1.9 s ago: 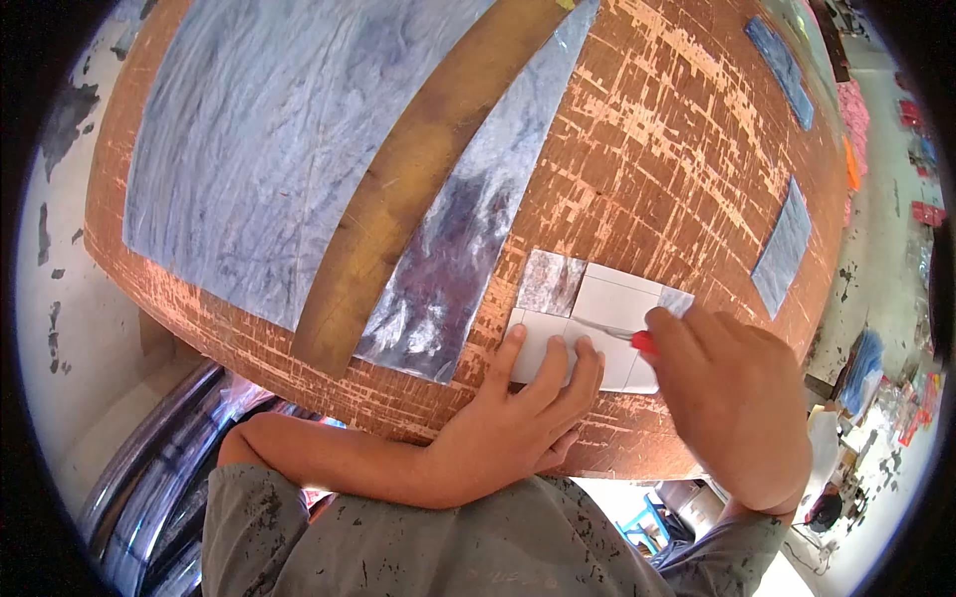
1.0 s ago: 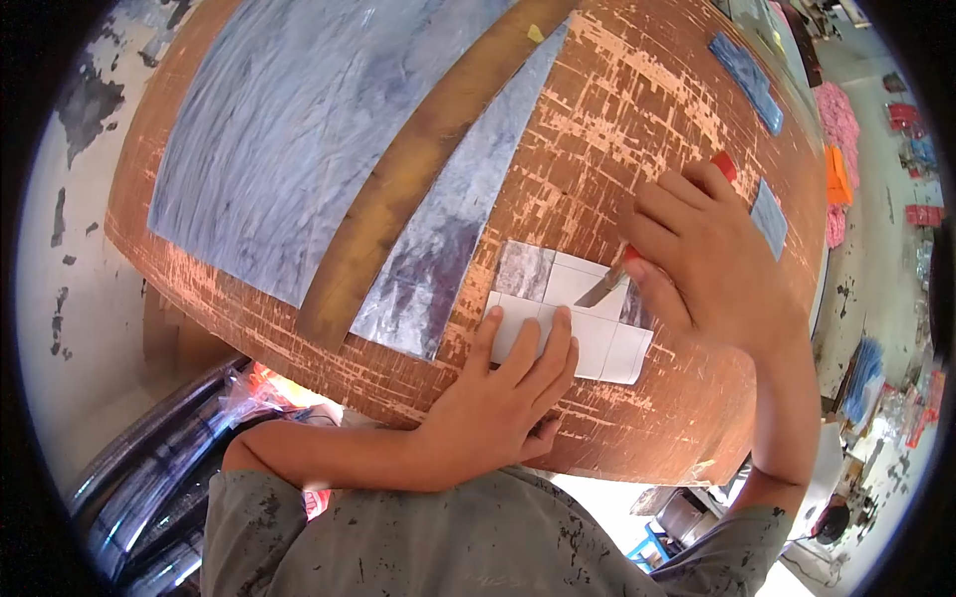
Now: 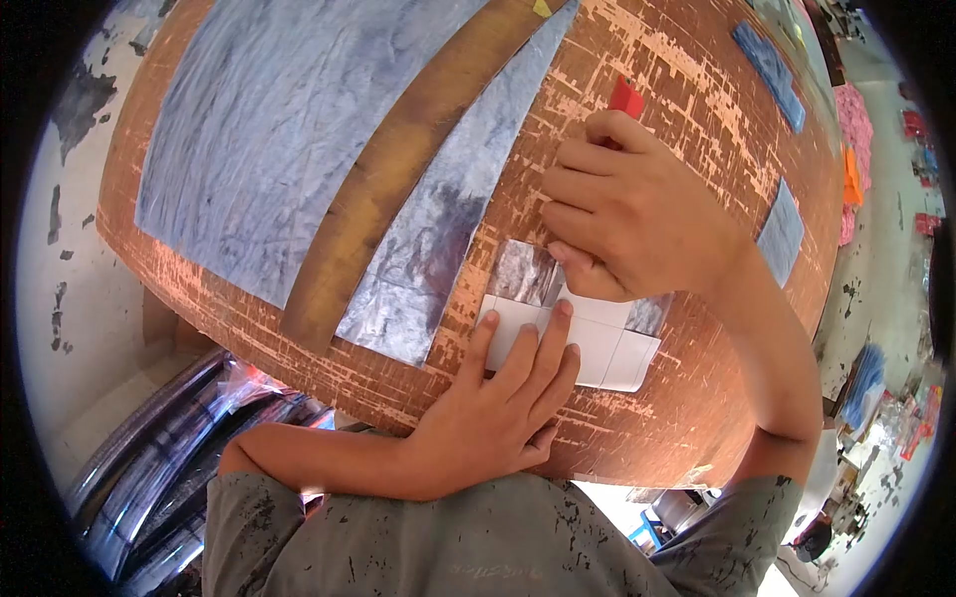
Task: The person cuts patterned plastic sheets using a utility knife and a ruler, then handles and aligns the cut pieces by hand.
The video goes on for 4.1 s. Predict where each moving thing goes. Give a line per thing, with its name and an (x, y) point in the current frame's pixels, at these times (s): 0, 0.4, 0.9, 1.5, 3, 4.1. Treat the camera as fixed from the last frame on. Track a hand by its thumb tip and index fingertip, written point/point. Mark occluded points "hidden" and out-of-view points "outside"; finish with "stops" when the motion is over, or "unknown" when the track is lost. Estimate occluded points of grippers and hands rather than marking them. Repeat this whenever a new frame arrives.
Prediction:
red utility knife: (592, 182) (587, 183) (588, 178) (591, 163) (600, 132) (647, 491)
white cardboard template: (583, 328) (583, 328) (584, 327) hidden (580, 325) (588, 442)
right hand: (565, 254)/(583, 228) (561, 255)/(584, 232) (565, 237)/(586, 215) (567, 223)/(590, 204) (581, 179)/(603, 168) (634, 475)/(642, 465)

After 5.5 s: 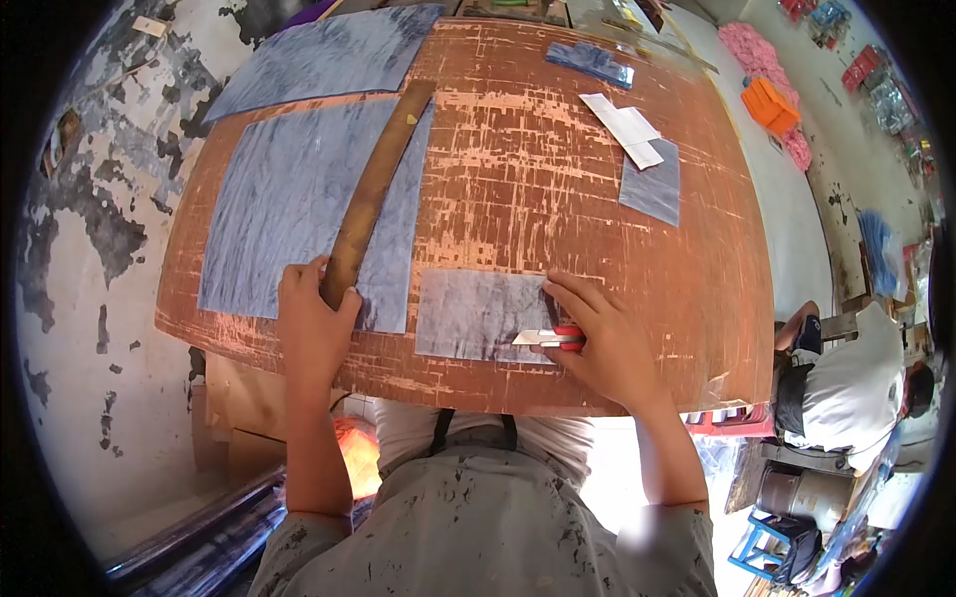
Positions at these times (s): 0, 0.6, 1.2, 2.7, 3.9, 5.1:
red utility knife: (565, 337) (586, 343) (536, 376) (597, 417) (591, 459) (597, 458)
brass ruler: (373, 185) (372, 188) (370, 184) (513, 284) stops
small patterned plastic sheet: (485, 315) (543, 296) (513, 303) (496, 292) (507, 300) (509, 302)
left hand: (350, 294)/(325, 259) (348, 291)/(322, 254) (336, 281)/(311, 252) (484, 339)/(481, 308) (525, 349)/(513, 273) (529, 370)/(520, 273)
right hand: (550, 351)/(552, 284) (556, 352)/(594, 304) (509, 389)/(531, 332) (556, 429)/(555, 397) (547, 467)/(582, 402) (555, 474)/(584, 408)

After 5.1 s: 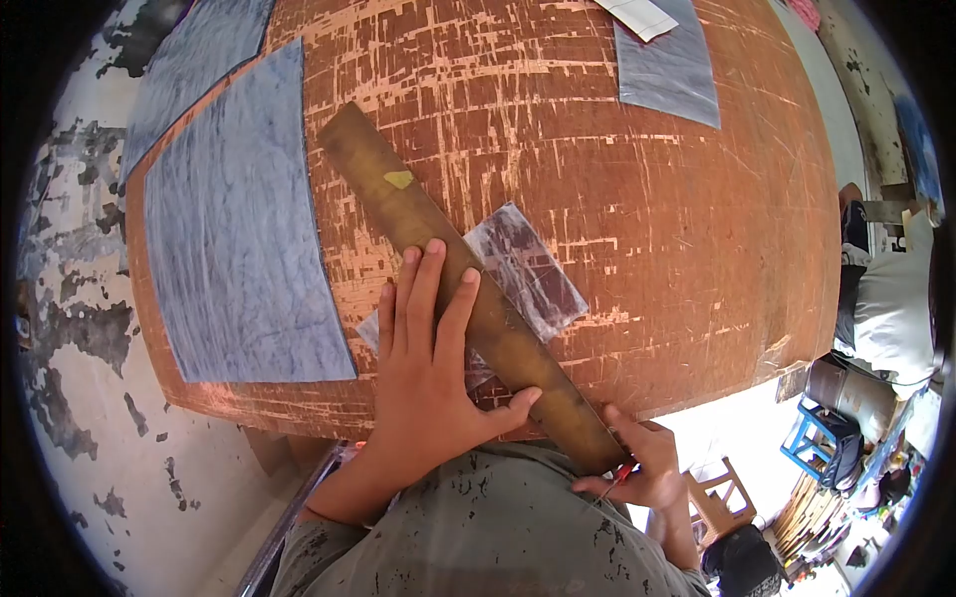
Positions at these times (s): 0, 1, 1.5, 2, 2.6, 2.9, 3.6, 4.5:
red utility knife: (623, 472) (565, 360) (560, 360) (555, 363) (581, 395) (587, 401) (558, 360) (557, 360)
brass ruler: (475, 296) (458, 277) stops
left hand: (522, 390)/(473, 273) (521, 391)/(460, 257) unknown
right hand: (575, 488)/(606, 409) (547, 380)/(569, 371) (551, 374)/(568, 364) (548, 387)/(570, 375) (581, 417)/(598, 411) (582, 421)/(603, 412) (547, 380)/(571, 370) (553, 390)/(576, 387)

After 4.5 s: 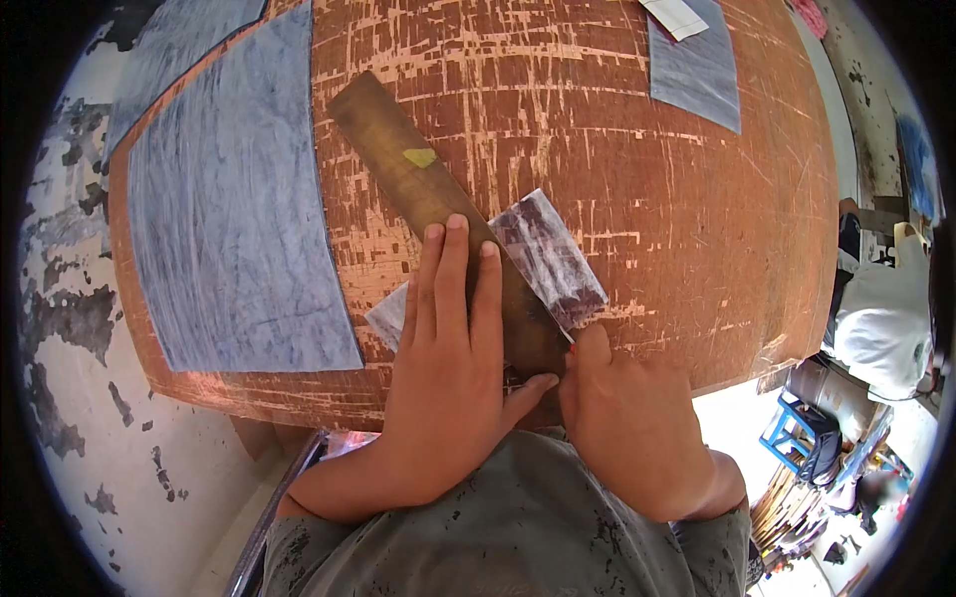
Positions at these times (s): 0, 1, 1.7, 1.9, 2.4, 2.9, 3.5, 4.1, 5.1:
red utility knife: (575, 351) (577, 349) (571, 347) (575, 350) (592, 386) (581, 358) (574, 350) (575, 353) (608, 421)
brass ruler: (484, 267) (485, 268) (484, 269) (485, 271) (489, 273) (489, 275) (489, 272) (489, 274) (498, 295)
left hand: (532, 376)/(485, 248) (532, 377)/(485, 248) (531, 378)/(489, 246) (534, 377)/(486, 250) (533, 378)/(494, 252) (532, 378)/(488, 251) (529, 379)/(493, 249) (532, 377)/(490, 252) (540, 391)/(500, 264)
right hand: (570, 381)/(594, 378) (566, 368)/(589, 362) (567, 376)/(590, 367) (570, 370)/(594, 368) (586, 405)/(608, 402) (572, 373)/(596, 372) (566, 372)/(590, 367) (575, 385)/(595, 379) (551, 451)/(605, 415)

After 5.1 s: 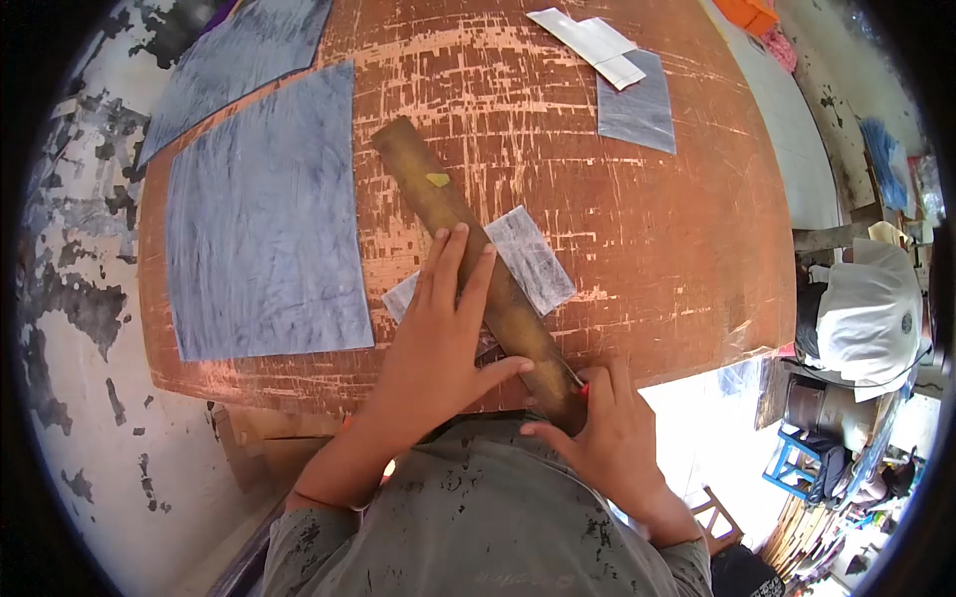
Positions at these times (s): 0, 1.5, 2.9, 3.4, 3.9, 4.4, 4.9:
red utility knife: (586, 391) (642, 446) (659, 440) (659, 439) (696, 393) (535, 299) (535, 299)
brass ruler: (487, 278) (499, 300) (500, 309) (500, 311) (498, 296) stops
small patterned plastic sheet: (484, 284) (502, 240) (518, 219) stops
left hand: (523, 359)/(488, 246) (473, 345)/(433, 280) (511, 336)/(465, 250) (516, 343)/(466, 249) (518, 343)/(464, 251) (514, 345)/(452, 244) (514, 338)/(454, 243)
right hand: (537, 422)/(582, 386) (588, 441)/(626, 432) (607, 441)/(648, 420) (606, 442)/(650, 420) (679, 398)/(681, 378) (523, 309)/(548, 314) (524, 311)/(547, 313)

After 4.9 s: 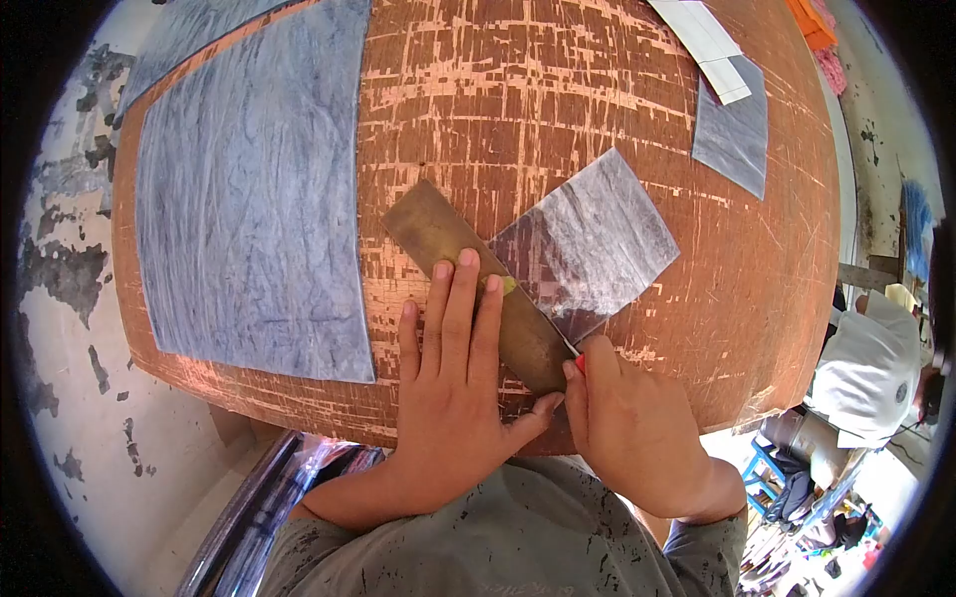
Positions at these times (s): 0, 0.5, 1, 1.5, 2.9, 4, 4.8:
red utility knife: (581, 363) (576, 360) (601, 396) (589, 363) (605, 333) (590, 366) (583, 360)
left hand: (545, 395)/(490, 278) (551, 394)/(492, 278) (547, 394)/(495, 278) (543, 396)/(493, 273) (545, 399)/(497, 294) (482, 442)/(532, 388) (486, 434)/(532, 387)
right hand: (566, 377)/(592, 382) (568, 378)/(595, 381) (595, 409)/(619, 407) (579, 376)/(603, 378) (567, 362)/(605, 337) (576, 373)/(599, 378) (575, 374)/(599, 376)

